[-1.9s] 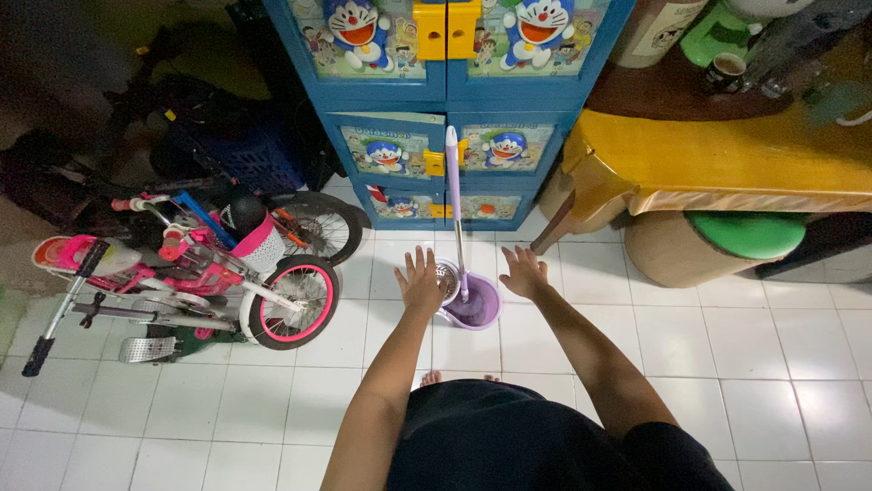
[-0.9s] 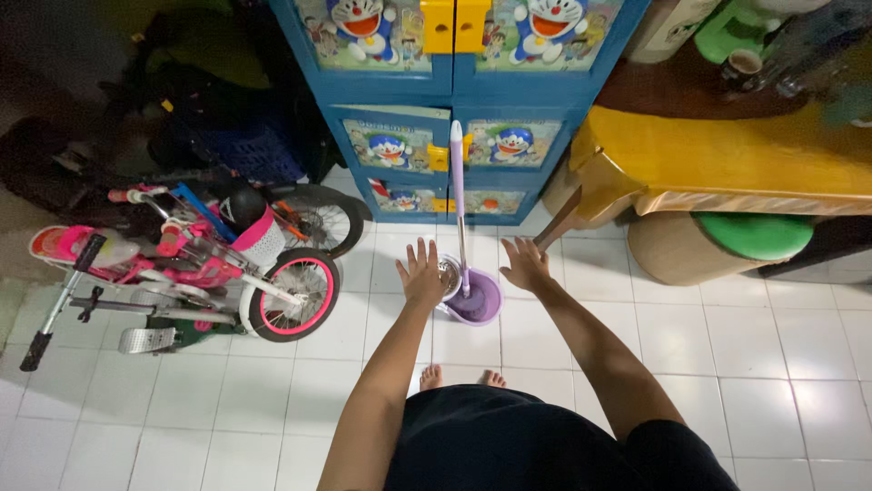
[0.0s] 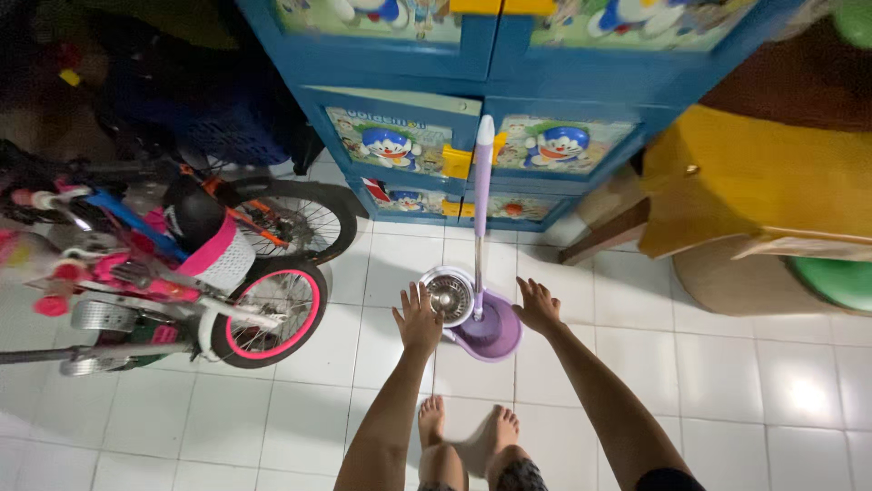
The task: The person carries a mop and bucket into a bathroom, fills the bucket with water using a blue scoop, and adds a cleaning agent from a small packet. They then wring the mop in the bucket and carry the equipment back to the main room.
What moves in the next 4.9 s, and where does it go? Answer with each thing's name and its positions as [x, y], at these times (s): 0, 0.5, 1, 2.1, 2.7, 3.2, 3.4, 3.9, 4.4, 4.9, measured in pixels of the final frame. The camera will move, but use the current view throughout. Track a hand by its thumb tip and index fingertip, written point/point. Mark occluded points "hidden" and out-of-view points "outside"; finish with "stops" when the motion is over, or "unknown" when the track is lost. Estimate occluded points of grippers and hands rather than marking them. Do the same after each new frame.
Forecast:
purple spin mop: [480, 235] [480, 235] [486, 245] [562, 312] outside outside outside outside hidden hidden
purple mop bucket with spinner: [473, 316] [473, 316] [471, 316] [485, 323] [580, 391] [651, 479] outside outside outside outside
left hand: [441, 313]/[420, 284] [438, 303]/[419, 284] [440, 296]/[410, 294] [506, 321]/[503, 317] [618, 406]/[611, 396] [722, 490]/[717, 490] outside outside outside outside
right hand: [511, 309]/[519, 275] [481, 283]/[494, 255] [479, 273]/[483, 273] [524, 312]/[520, 311] [643, 401]/[643, 407] outside outside outside outside outside

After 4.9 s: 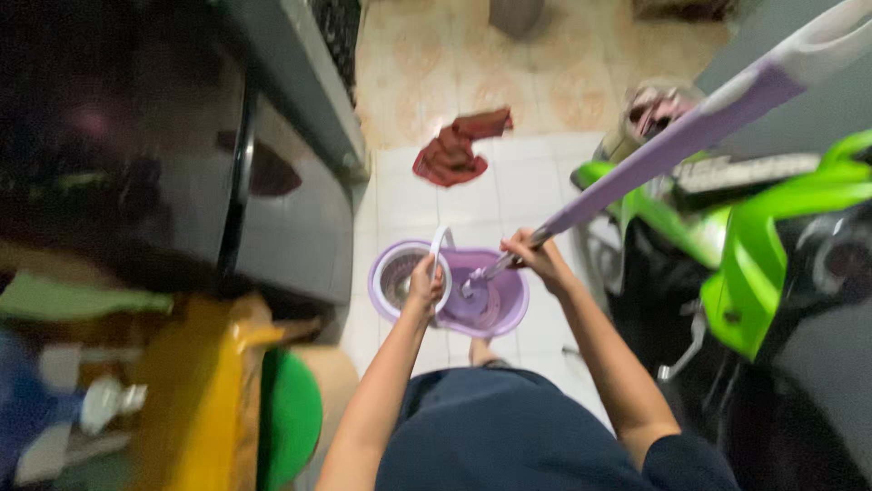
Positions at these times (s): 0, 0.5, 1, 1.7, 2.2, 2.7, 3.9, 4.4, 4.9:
purple spin mop: [552, 229] [575, 81] outside outside outside outside outside outside outside
purple mop bucket with spinner: [451, 288] [480, 171] [508, 63] [577, 3] outside outside outside outside outside
left hand: [430, 254]/[437, 275] [467, 135]/[471, 152] [516, 43]/[508, 50] outside outside outside outside outside outside
right hand: [503, 243]/[507, 251] [533, 95]/[535, 110] outside outside outside outside outside outside outside

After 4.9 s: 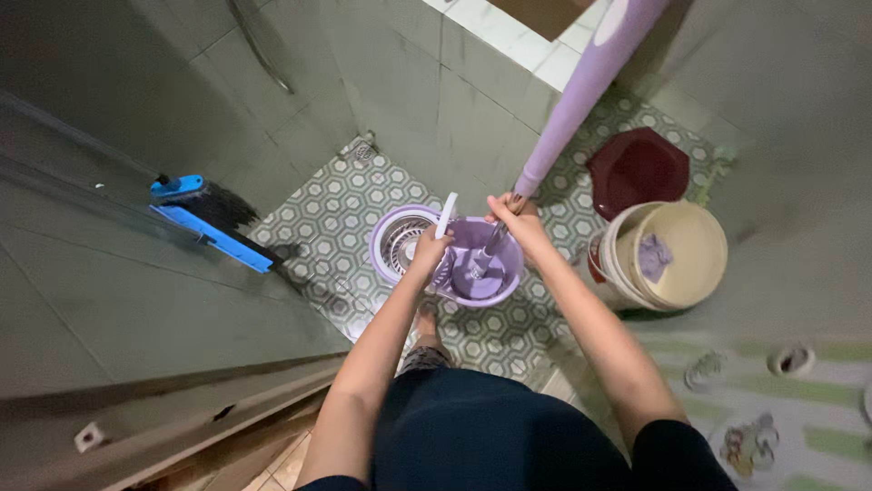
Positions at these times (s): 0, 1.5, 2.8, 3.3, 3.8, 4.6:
purple spin mop: [523, 191] [414, 122] [405, 89] [332, 49] [264, 79] [252, 101]
purple mop bucket with spinner: [447, 255] [376, 214] [385, 205] stops
left hand: [451, 240]/[450, 234] [377, 185]/[358, 186] [395, 131]/[386, 119] [360, 82]/[352, 87] [332, 77]/[325, 103] [307, 95]/[313, 105]
right hand: [492, 201]/[494, 213] [392, 123]/[393, 137] [380, 87]/[381, 98] [385, 134]/[372, 113] [386, 166]/[372, 139] [385, 140]/[393, 143]

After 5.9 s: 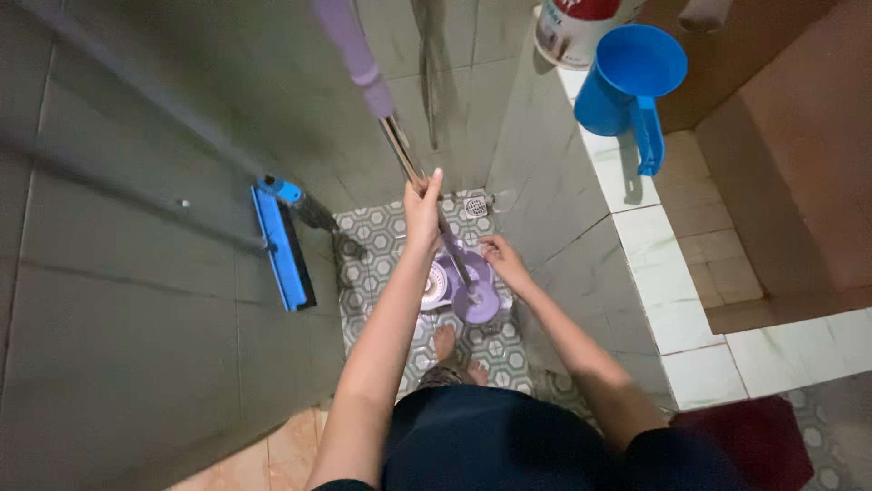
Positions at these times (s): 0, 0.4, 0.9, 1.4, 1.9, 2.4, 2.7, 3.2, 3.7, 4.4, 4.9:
purple spin mop: [401, 153] [441, 134] [458, 156] [492, 167] [518, 147] [519, 146] [514, 149] [505, 159] [496, 178] stops
blue water scoop: [631, 85] [631, 85] [631, 85] [631, 85] [631, 85] [625, 88] [660, 71] [663, 135] [652, 161] [659, 243] [601, 248]
left hand: [436, 175]/[432, 185] [468, 143]/[461, 152] [479, 151]/[471, 153] [508, 153]/[491, 142] [540, 127]/[522, 121] [542, 126]/[517, 114] [546, 124]/[521, 114] [543, 124]/[524, 118] [631, 105]/[626, 81] [642, 157]/[645, 139] [657, 157]/[654, 131]
right hand: [485, 253]/[480, 241] [500, 205]/[495, 196] [502, 197]/[498, 184] [506, 169]/[519, 148] [580, 102]/[590, 62] [619, 111]/[690, 73] [650, 107]/[714, 75] [657, 149]/[707, 135] [647, 163]/[650, 167] [655, 246]/[649, 259] [609, 249]/[605, 254]

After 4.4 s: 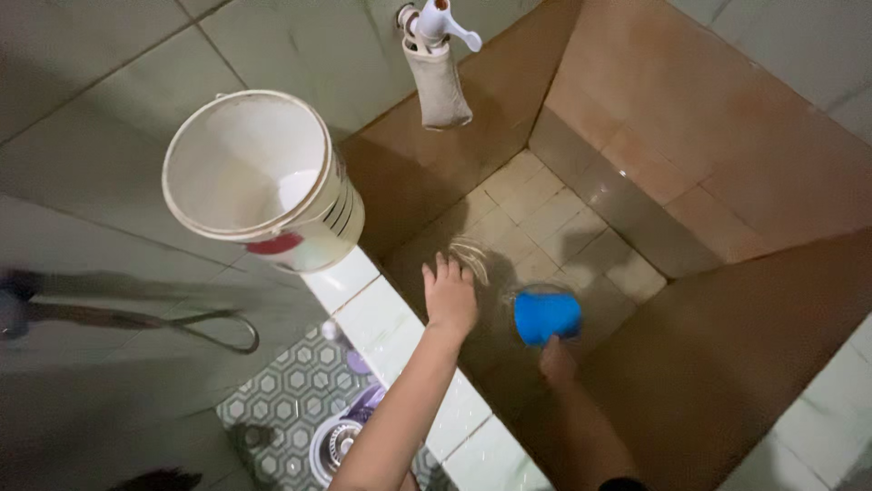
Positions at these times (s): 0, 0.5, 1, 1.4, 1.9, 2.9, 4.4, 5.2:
blue water scoop: [548, 316] [500, 330] [476, 262] [467, 235] [359, 406] [432, 455] [369, 393] [556, 233]
left hand: [467, 296]/[462, 268] [481, 294]/[464, 263] [485, 274]/[474, 261] [373, 360]/[362, 346] [299, 485]/[285, 476] outside outside [449, 358]/[434, 331]
right hand: [542, 334]/[545, 344] [505, 337]/[506, 339] [486, 329]/[483, 312] [488, 326]/[494, 309] outside [438, 482]/[445, 485] [422, 451]/[409, 428] [537, 297]/[556, 286]

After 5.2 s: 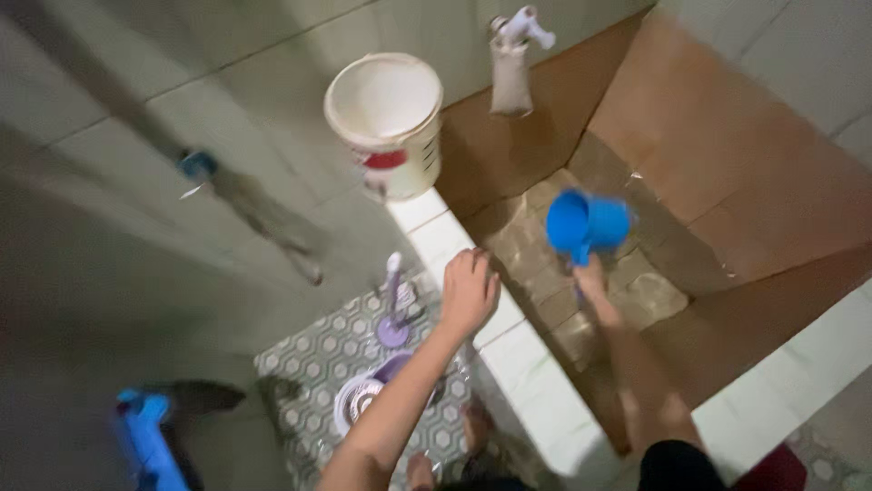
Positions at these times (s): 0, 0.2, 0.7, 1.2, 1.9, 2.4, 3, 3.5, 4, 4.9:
blue water scoop: [586, 225] [589, 282] [547, 336] [509, 268] [476, 204] [409, 365] [448, 397] [450, 392] [451, 393] [412, 304]
left hand: [494, 278]/[485, 255] [520, 253]/[511, 231] [516, 248]/[504, 238] [517, 247]/[506, 234] [411, 304]/[403, 294] [339, 406]/[331, 400] [331, 435]/[324, 425] [331, 436]/[325, 427] [327, 440]/[321, 431] [377, 387]/[371, 374]
right hand: [564, 273]/[582, 268] [556, 314]/[569, 312] [528, 327]/[538, 327] [515, 307]/[522, 313] [521, 276]/[522, 276] [463, 399]/[464, 411] [449, 419]/[455, 426] [437, 411]/[439, 423] [436, 420]/[435, 424] [470, 363]/[456, 368]

